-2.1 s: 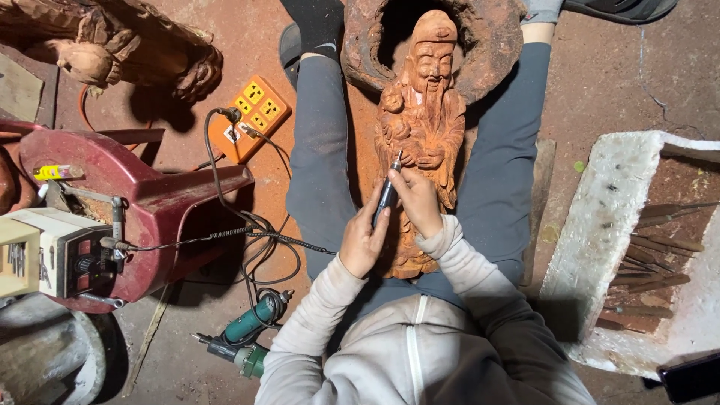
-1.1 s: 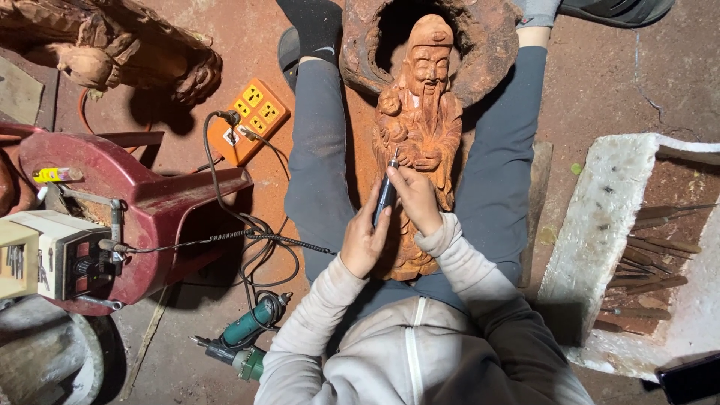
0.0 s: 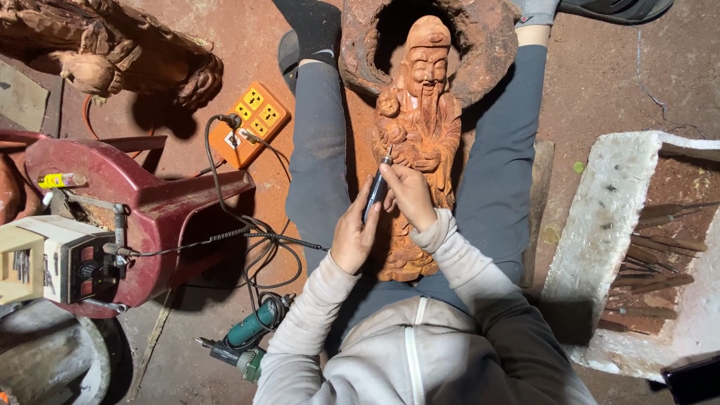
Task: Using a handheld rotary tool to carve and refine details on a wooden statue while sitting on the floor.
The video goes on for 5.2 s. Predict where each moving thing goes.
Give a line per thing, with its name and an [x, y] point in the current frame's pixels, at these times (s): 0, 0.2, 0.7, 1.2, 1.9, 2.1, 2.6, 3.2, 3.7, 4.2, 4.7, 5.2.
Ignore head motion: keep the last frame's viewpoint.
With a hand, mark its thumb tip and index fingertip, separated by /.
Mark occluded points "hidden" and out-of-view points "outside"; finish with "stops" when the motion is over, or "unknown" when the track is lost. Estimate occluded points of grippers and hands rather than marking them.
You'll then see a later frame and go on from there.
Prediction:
black pen-style rotary carving tool: [376, 191] [376, 192] [380, 192] [372, 192] [374, 192] [374, 191] [374, 190] [376, 189] [378, 189] [386, 180] [433, 186] [440, 179]
left hand: [378, 207]/[371, 176] [378, 208]/[370, 177] [382, 208]/[374, 177] [374, 207]/[365, 178] [375, 209]/[367, 179] [375, 208]/[368, 178] [375, 205]/[368, 176] [376, 205]/[369, 175] [379, 205]/[371, 174] [384, 198]/[374, 168] [436, 192]/[409, 160] [437, 184]/[414, 158]
right hand: [385, 165]/[382, 183] [382, 164]/[384, 187] [386, 165]/[385, 184] [376, 167]/[379, 189] [379, 168]/[379, 187] [380, 166]/[380, 185] [379, 165]/[379, 184] [383, 164]/[381, 184] [385, 164]/[384, 184] [389, 155]/[389, 173] [411, 143]/[416, 159] [420, 140]/[426, 156]

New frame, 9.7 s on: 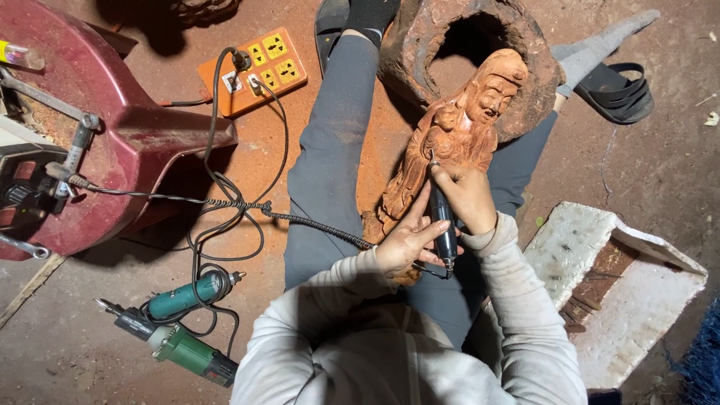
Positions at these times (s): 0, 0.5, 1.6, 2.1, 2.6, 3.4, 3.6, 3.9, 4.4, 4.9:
black pen-style rotary carving tool: [442, 217] [441, 216] [440, 220] [441, 218] [445, 215] [435, 212] [406, 206] stops
left hand: [445, 220]/[425, 183] [444, 221]/[426, 182] [443, 224]/[424, 187] [445, 224]/[426, 186] [449, 222]/[430, 182] [442, 220]/[425, 182] [411, 205]/[404, 175] stops
right hand: [432, 170]/[436, 191] [434, 169]/[438, 189] [431, 173]/[436, 194] [432, 170]/[436, 193] [437, 168]/[438, 189] [432, 170]/[432, 190] [416, 168]/[413, 193] [416, 167]/[415, 191] [415, 169]/[411, 189] [418, 166]/[411, 185]

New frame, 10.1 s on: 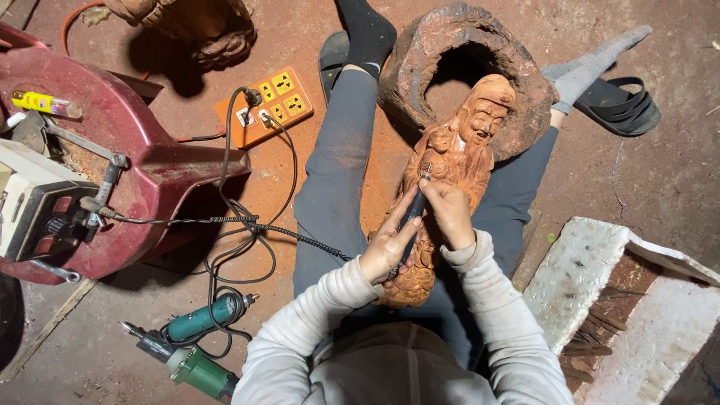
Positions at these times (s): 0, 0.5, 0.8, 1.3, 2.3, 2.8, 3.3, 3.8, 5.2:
black pen-style rotary carving tool: [412, 218] [409, 224] [405, 222] [395, 214] [388, 236] [389, 232] [379, 227] [388, 225] [399, 216]
left hand: [414, 218]/[409, 185] [409, 224]/[406, 191] [406, 224]/[403, 190] [403, 240]/[390, 193] [398, 266]/[387, 211] [402, 258]/[386, 204] [377, 240]/[372, 207] [385, 234]/[391, 205] [398, 222]/[403, 194]
right hand: [423, 184]/[419, 201] [418, 187]/[415, 210] [414, 187]/[414, 213] [405, 192]/[398, 204] [424, 211]/[413, 200] [416, 217]/[412, 211] [413, 216]/[401, 205] [398, 205]/[392, 212] [408, 195]/[404, 217]

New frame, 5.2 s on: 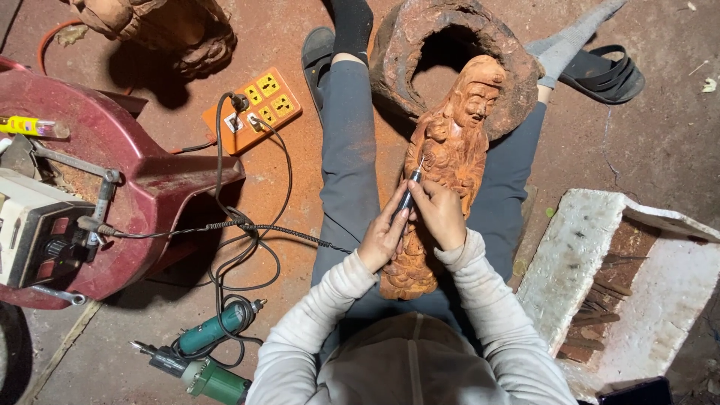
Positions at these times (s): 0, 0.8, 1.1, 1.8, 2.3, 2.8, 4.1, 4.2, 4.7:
right hand: [411, 182]/[409, 205] [419, 176]/[416, 192] [417, 174]/[415, 192] [415, 173]/[413, 190] [416, 173]/[413, 189] [415, 172]/[412, 191] [412, 170]/[412, 189] [413, 171]/[410, 189] [409, 176]/[410, 197]

